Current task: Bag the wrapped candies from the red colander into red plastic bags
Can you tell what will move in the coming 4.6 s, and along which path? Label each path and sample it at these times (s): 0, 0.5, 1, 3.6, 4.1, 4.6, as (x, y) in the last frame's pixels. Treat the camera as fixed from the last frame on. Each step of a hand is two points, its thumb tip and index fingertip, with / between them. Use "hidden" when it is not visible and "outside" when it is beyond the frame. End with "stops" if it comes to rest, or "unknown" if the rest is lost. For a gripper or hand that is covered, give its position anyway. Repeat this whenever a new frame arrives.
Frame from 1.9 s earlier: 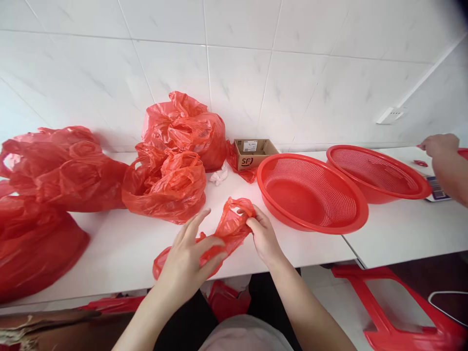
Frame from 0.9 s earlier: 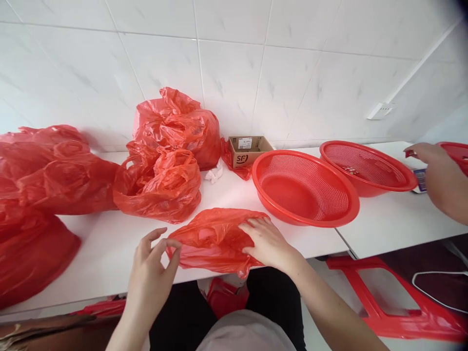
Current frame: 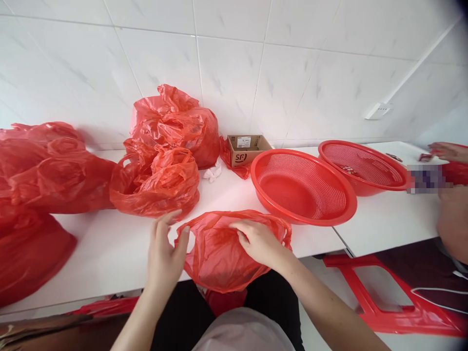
red plastic colander: (363, 168) (363, 168) (363, 168) (363, 168) (366, 165) (429, 134)
left hand: (192, 231)/(188, 218) (188, 231)/(197, 223) (202, 245)/(206, 225) (207, 249)/(205, 234) unknown
right hand: (242, 233)/(227, 226) (263, 259)/(239, 234) (252, 259)/(231, 233) (379, 235)/(377, 222) (357, 188)/(374, 180) (397, 181)/(412, 178)

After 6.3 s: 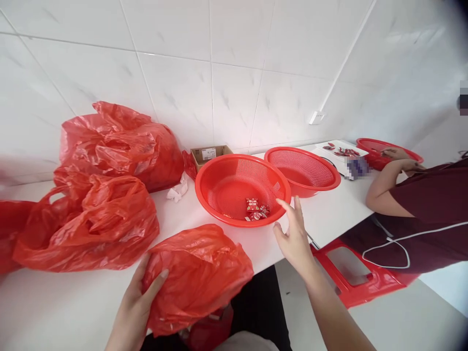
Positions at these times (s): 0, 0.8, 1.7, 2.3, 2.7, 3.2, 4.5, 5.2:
red plastic bag: (196, 276) hidden (197, 272) (200, 280) (191, 285) (197, 280) stops
red patterned wrapped candy: (252, 205) (239, 191) (200, 256) stops
dark red and white wrapped candy: (255, 215) (255, 215) (257, 214) (225, 227) (187, 270) (183, 271) stops
small red wrapped candy: hidden hidden hidden hidden (260, 213) (265, 213) (198, 288) (198, 288)
right hand: (275, 220)/(274, 202) (242, 191)/(239, 190) (251, 213)/(239, 208) (221, 229)/(223, 223) (203, 265)/(189, 254) (266, 224)/(260, 215) (250, 208)/(249, 205) (256, 231)/(251, 226)

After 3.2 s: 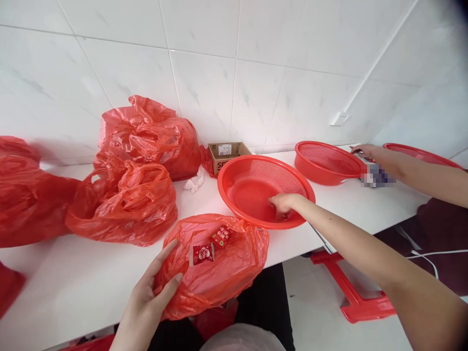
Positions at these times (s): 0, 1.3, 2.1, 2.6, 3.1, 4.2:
red plastic bag: (214, 263) (214, 264) (212, 264) (214, 264) (213, 267) (206, 272)
small red wrapped candy: (279, 212) (215, 269) stops
orange-red wrapped candy: hidden hidden (262, 217) (225, 216) (224, 284) (224, 284)
red and gold wrapped candy: hidden hidden hidden hidden (242, 205) (202, 275)
left hand: (183, 265)/(177, 241) (178, 264)/(169, 241) (181, 260)/(172, 238) (180, 262)/(170, 239) (178, 263)/(169, 240) (171, 268)/(161, 245)
right hand: (279, 222)/(272, 213) (264, 204)/(263, 202) (267, 228)/(263, 222) (221, 229)/(231, 223) (242, 213)/(243, 215) (256, 236)/(253, 228)

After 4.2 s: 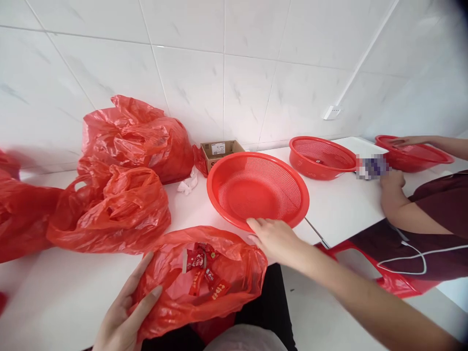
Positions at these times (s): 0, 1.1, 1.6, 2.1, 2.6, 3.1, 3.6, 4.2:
red plastic bag: (201, 278) (202, 268) (208, 289) (221, 335) (196, 264) (206, 251) (202, 277) (197, 255)
right hand: (252, 237)/(249, 228) (276, 212)/(272, 206) unknown

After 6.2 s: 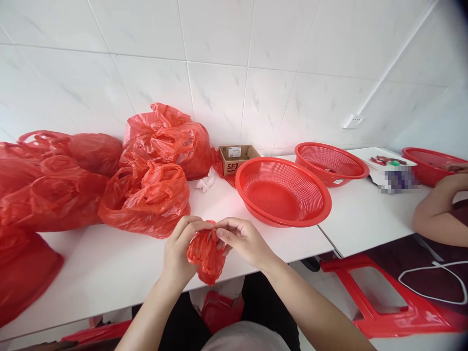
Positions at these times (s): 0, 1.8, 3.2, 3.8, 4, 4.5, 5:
red plastic colander: (283, 192) (283, 192) (283, 192) (306, 182) (323, 174) (334, 166) (334, 166)
red plastic colander: (331, 164) (331, 164) (341, 161) (396, 157) (390, 150) (297, 193) (291, 189)
bunch of wrapped candies: hidden hidden (327, 167) (382, 171) (373, 166) (290, 208) (297, 201)
right hand: (217, 231)/(212, 234) outside (335, 186)/(338, 178) (387, 179)/(377, 175) (396, 182)/(379, 176) (314, 223)/(294, 222) (274, 211)/(267, 197)

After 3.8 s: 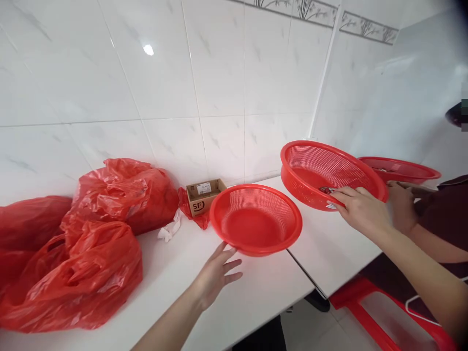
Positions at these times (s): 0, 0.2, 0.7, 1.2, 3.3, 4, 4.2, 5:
red plastic bag: hidden hidden hidden hidden (136, 332) (153, 335) (160, 336) (188, 326)
red plastic colander: (256, 219) (271, 207) (275, 199) stops
red plastic colander: (333, 178) (315, 178) (228, 244) (238, 232) (237, 227) stops
bunch of wrapped candies: (331, 191) (314, 192) (241, 255) (256, 240) (250, 244) stops
left hand: (235, 246)/(233, 237) (273, 256)/(273, 245) (57, 298)/(66, 289) (96, 302)/(102, 294) outside/(119, 348) outside unknown
right hand: (334, 200)/(327, 196) (331, 207)/(319, 202) (263, 272)/(245, 273) (234, 257)/(225, 240) (166, 301)/(171, 280) (194, 294)/(206, 292) (194, 310)/(199, 293) (202, 324)/(194, 307)

